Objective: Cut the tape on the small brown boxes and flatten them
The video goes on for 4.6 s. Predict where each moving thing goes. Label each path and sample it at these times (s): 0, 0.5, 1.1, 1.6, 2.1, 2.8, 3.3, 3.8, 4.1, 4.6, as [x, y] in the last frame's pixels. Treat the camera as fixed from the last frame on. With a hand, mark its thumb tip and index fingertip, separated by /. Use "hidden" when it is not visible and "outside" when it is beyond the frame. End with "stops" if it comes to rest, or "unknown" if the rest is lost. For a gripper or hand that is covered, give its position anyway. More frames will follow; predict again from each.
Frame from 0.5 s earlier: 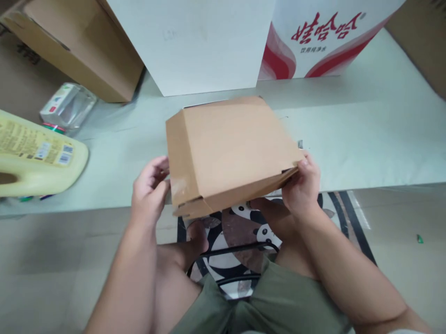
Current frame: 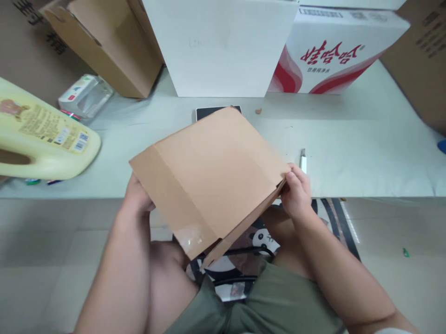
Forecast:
small brown cardboard box: [213, 181] [206, 155] [211, 163] outside [378, 65] hidden hidden hidden hidden hidden
small brown cardboard box: [106, 46] [106, 46] [106, 46] [106, 46] [106, 46] [106, 46] [106, 46] [126, 64] [149, 97] [212, 164]
right hand: [285, 170]/[278, 178] [275, 164]/[271, 166] [258, 189]/[258, 190] outside [340, 155]/[347, 153] [316, 169]/[318, 163] [173, 98]/[169, 81] [96, 61]/[106, 57] [138, 108]/[143, 113] [241, 172]/[255, 141]

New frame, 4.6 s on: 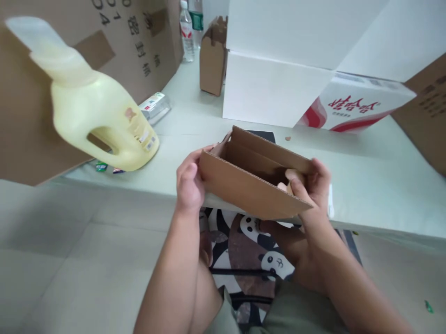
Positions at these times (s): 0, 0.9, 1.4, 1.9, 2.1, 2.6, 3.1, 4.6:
small brown cardboard box: [256, 174] [254, 181] [246, 157] [266, 145] [276, 159] [264, 159] [267, 160] [278, 157]
white utility knife: [331, 200] [331, 200] [331, 200] [331, 200] [331, 200] [331, 200] [322, 184] [328, 220]
left hand: [193, 158]/[208, 153] [231, 155]/[235, 149] [237, 137]/[235, 136] [243, 163]/[240, 174] [259, 180]/[252, 186] [272, 195]/[279, 176] [274, 196]/[281, 176] [295, 199]/[293, 180]
right hand: [294, 183]/[311, 160] [327, 189]/[314, 179] [307, 188]/[276, 171] [312, 199]/[310, 167] [324, 196]/[318, 172] [313, 188]/[304, 174] [320, 192]/[320, 178] [307, 198]/[305, 197]

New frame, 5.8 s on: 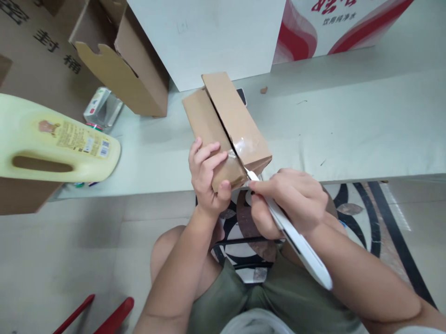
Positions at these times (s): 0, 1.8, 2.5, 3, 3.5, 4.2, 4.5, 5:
small brown cardboard box: [226, 130] [217, 130] [217, 137] [208, 164] [195, 144] [216, 138] outside outside
white utility knife: [289, 230] [282, 151] stops
left hand: [226, 183]/[228, 157] [181, 165]/[177, 146] [151, 154]/[163, 152] unknown
right hand: [258, 192]/[251, 203] [232, 161]/[246, 140] [274, 140]/[261, 149] [281, 144]/[272, 159] [271, 139]/[272, 140] [264, 158]/[264, 157] outside outside

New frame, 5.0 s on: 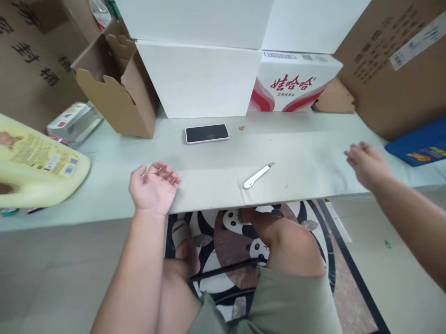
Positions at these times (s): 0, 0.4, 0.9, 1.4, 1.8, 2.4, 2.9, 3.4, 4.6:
small brown cardboard box: [117, 85] [117, 85] [117, 85] [126, 102] [181, 179] [206, 193] [216, 191] [217, 193] [198, 143]
left hand: [144, 164]/[157, 166] [124, 167]/[141, 173] [97, 170]/[112, 175] [86, 175]/[99, 180] [53, 178]/[76, 175] [101, 166]/[133, 183] [147, 178]/[153, 165] [169, 174]/[178, 171] [148, 164]/[172, 170]
right hand: [346, 147]/[351, 138] [315, 166]/[316, 162] [163, 134]/[155, 121] [142, 109]/[129, 103] [227, 205]/[204, 216] [239, 218]/[239, 207] [248, 203]/[258, 193] [255, 215]/[246, 208] [214, 200]/[211, 174]

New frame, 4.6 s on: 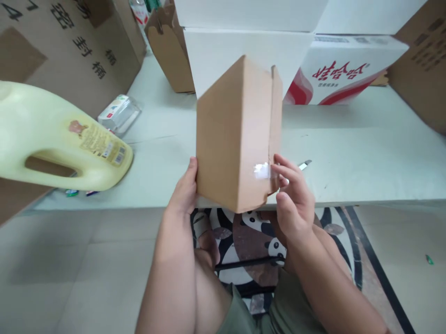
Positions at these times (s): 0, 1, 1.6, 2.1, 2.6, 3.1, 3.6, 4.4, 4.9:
small brown cardboard box: [238, 135] [270, 153] [265, 151] [262, 153] [264, 151] [265, 152] [262, 153] [265, 153] [270, 152]
white utility knife: [303, 166] [303, 166] [290, 170] [306, 189] [299, 221] [294, 216] [299, 212] [295, 204] [307, 210]
left hand: [195, 154]/[211, 161] [262, 196]/[266, 181] [263, 196]/[261, 180] [267, 195]/[263, 184] [271, 193]/[266, 184] [273, 194]/[265, 185] [271, 194]/[264, 187] [270, 193]/[267, 186] [273, 196]/[270, 189]
right hand: [272, 193]/[265, 167] [288, 177]/[279, 163] [278, 181]/[278, 176] [323, 207]/[320, 200] [325, 246]/[301, 232] [318, 247]/[296, 243] [321, 242]/[303, 236] [315, 229]/[303, 224] [334, 236]/[319, 229]

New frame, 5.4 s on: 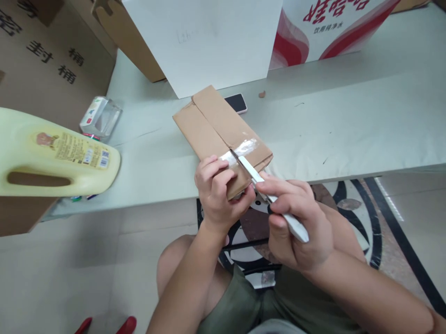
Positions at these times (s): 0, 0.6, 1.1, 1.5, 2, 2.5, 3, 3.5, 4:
small brown cardboard box: [222, 137] [226, 136] [224, 136] [223, 138] [222, 137] [227, 136] [214, 136] [205, 132] [216, 135]
white utility knife: [270, 196] [289, 201] [275, 195] [282, 193] [289, 194] [304, 207] [294, 161] [285, 144] [285, 144]
left hand: [246, 182]/[238, 177] [251, 184]/[239, 175] [250, 183]/[236, 175] [257, 189]/[242, 180] [255, 185]/[246, 180] [255, 186]/[247, 178] [230, 191]/[206, 173] [168, 166]/[145, 160] [171, 161]/[171, 157]
right hand: [271, 217]/[265, 215] [297, 225]/[290, 232] [268, 212]/[271, 222] [260, 197]/[260, 185] [260, 180]/[250, 167] [269, 192]/[258, 179] [272, 156]/[279, 139] [288, 149]/[294, 127] [240, 175]/[237, 156]

